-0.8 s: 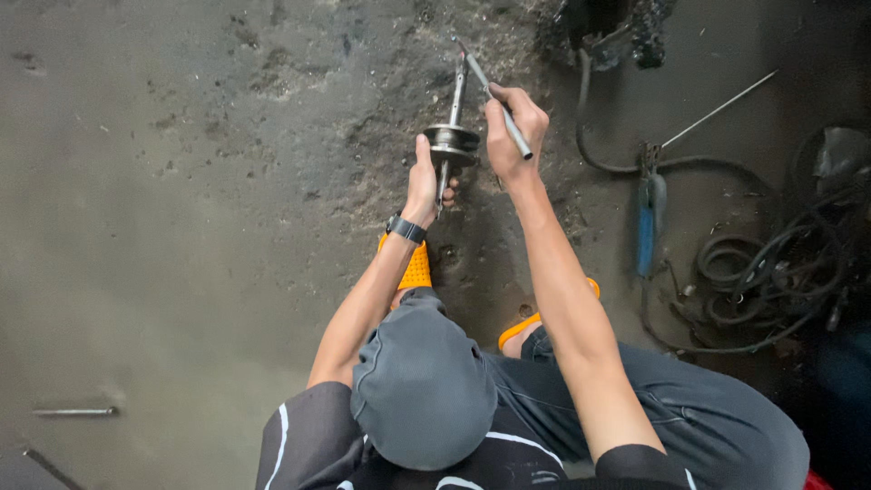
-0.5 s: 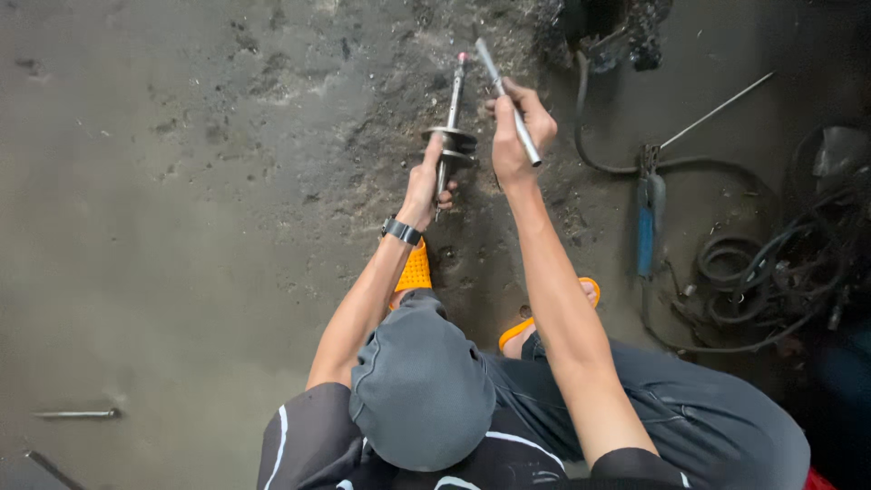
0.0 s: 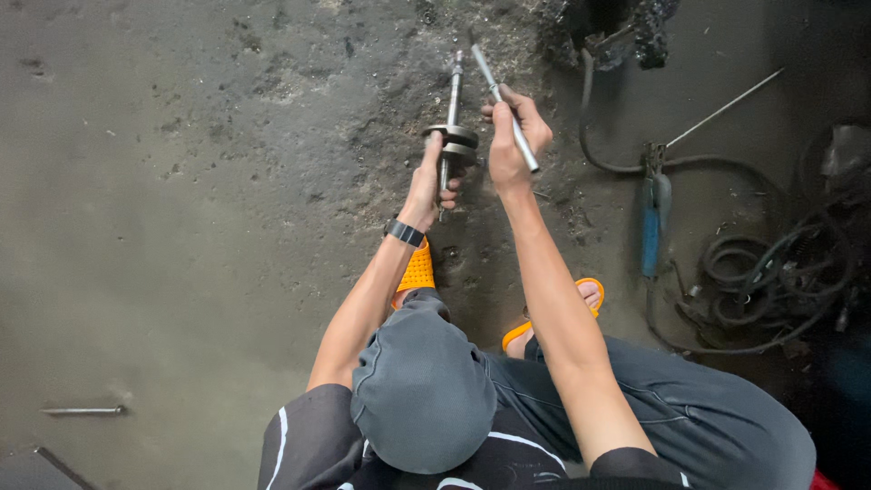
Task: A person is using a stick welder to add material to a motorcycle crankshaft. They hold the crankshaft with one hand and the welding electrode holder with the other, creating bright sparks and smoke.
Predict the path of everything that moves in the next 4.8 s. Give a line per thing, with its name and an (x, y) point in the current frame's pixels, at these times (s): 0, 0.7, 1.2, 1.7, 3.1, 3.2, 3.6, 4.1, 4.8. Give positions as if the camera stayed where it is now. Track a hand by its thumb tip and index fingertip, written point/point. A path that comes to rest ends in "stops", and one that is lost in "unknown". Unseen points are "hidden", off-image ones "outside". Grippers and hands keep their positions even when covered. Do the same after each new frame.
left hand: (430, 140)/(464, 178) (439, 143)/(463, 179) (433, 146)/(463, 181) (421, 152)/(464, 179) (418, 152)/(465, 181) (418, 151)/(465, 181) (416, 151)/(465, 186) (410, 154)/(457, 176) (427, 142)/(461, 180)

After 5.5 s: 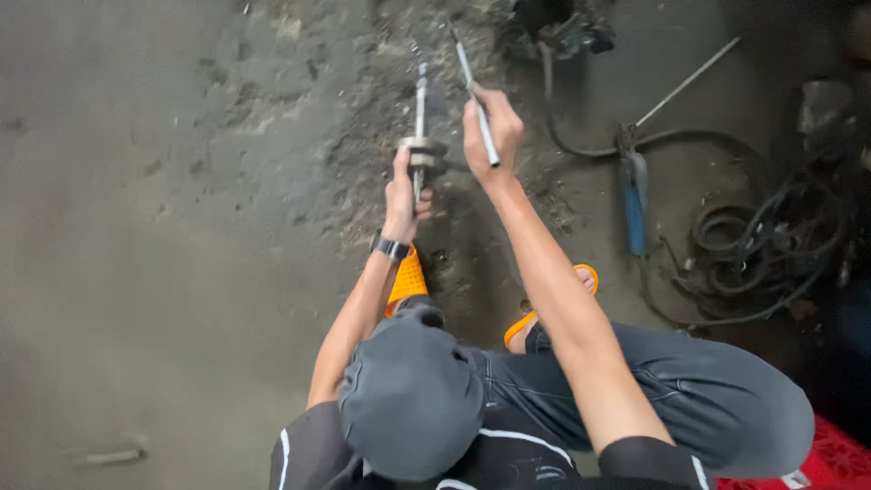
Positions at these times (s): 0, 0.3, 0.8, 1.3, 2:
steel motorcycle crankshaft: (421, 147) (420, 151) (587, 27) (568, 25) (576, 22)
silver metal chipping rod: (476, 103) (477, 135) stops
blue electrode holder with welding rod: (633, 191) (633, 191) (633, 191) (636, 184) (772, 234)
left hand: (403, 157)/(428, 189) (422, 177)/(406, 202) (588, 90)/(524, 77) (579, 79)/(524, 50) (575, 83)/(524, 76)
right hand: (469, 106)/(465, 92) (534, 171)/(522, 138) (680, 261)/(687, 255) (627, 223)/(661, 210) (717, 260)/(752, 260)

